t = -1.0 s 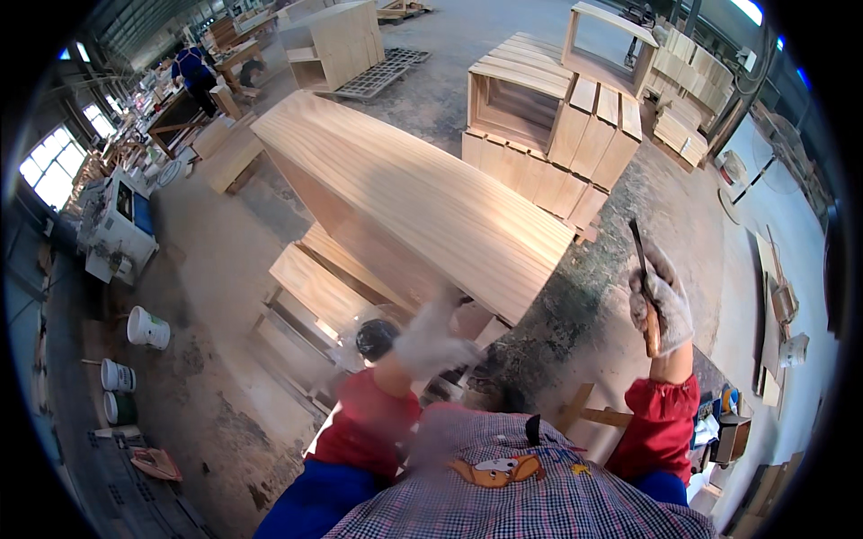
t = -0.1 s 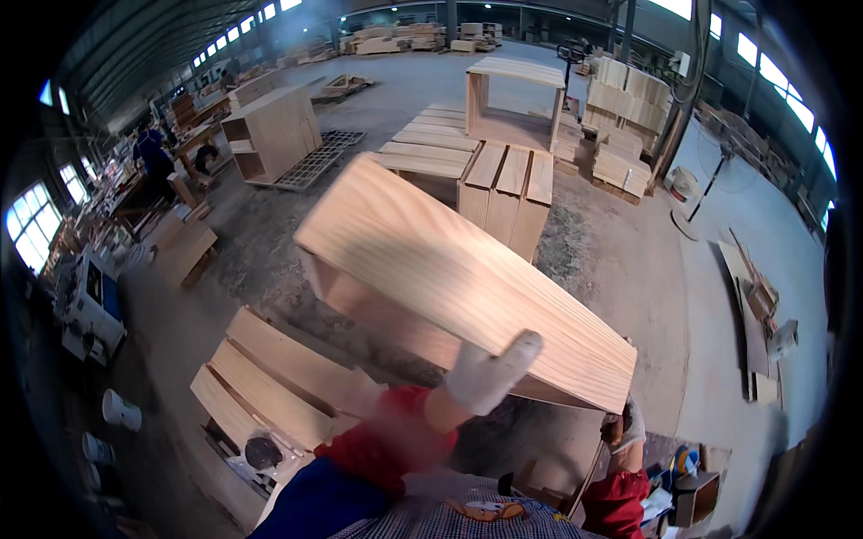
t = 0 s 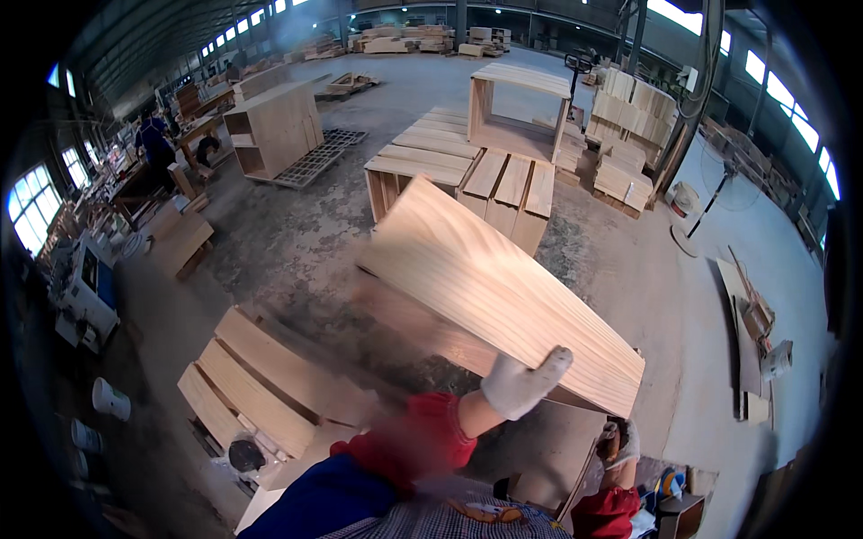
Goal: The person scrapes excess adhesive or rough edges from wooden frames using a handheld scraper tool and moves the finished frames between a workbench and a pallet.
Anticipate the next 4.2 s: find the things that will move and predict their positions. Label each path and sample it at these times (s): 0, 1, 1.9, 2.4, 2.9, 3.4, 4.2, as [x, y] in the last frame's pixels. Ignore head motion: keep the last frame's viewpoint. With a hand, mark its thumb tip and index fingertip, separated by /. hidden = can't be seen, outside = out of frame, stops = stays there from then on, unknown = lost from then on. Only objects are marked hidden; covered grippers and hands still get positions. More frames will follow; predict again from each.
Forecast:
large wooden box frame: [492, 313] [553, 146] [516, 129] [512, 122] [518, 127] [528, 129] [520, 126]
wooden-handled scraper: [610, 442] [657, 301] [633, 256] [628, 255] [622, 259] [621, 272] [618, 262]
left hand: [564, 352]/[567, 342] [593, 132]/[596, 138] [526, 94]/[529, 97] stops
right hand: [624, 411]/[617, 407] [664, 288]/[659, 287] [639, 246]/[633, 247] [633, 247]/[628, 248] [629, 250]/[629, 251] [625, 262]/[628, 263] [623, 253]/[619, 256]

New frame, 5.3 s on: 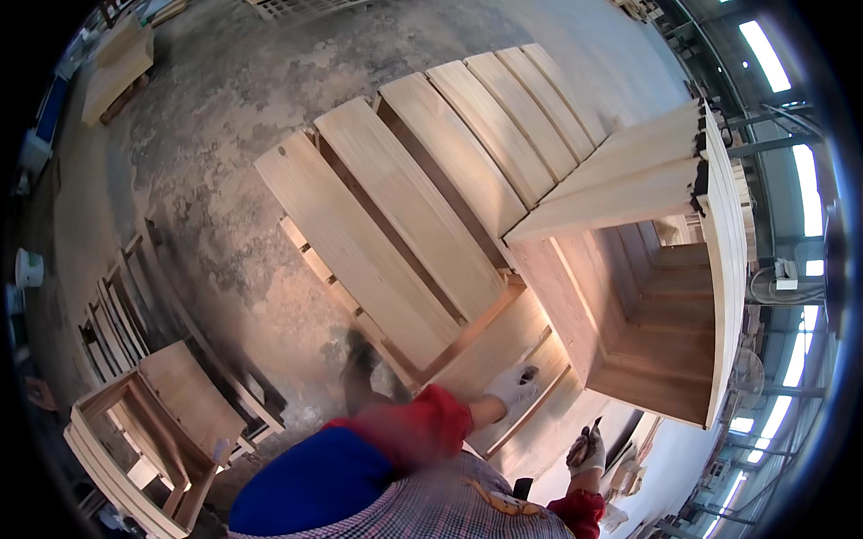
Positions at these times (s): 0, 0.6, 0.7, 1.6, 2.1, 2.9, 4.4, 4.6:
wooden-handled scraper: [587, 442] [556, 438] [556, 431] outside outside hidden outside outside
narrow wooden drawer frame: hidden hidden hidden [154, 495] [154, 495] [153, 476] hidden hidden
left hand: [535, 387]/[535, 374] [502, 402]/[502, 387] [477, 438]/[477, 425] outside outside [157, 477]/[164, 472] unknown
right hand: [594, 431]/[594, 427] [562, 430]/[562, 421] [558, 425]/[561, 414] outside outside outside outside outside

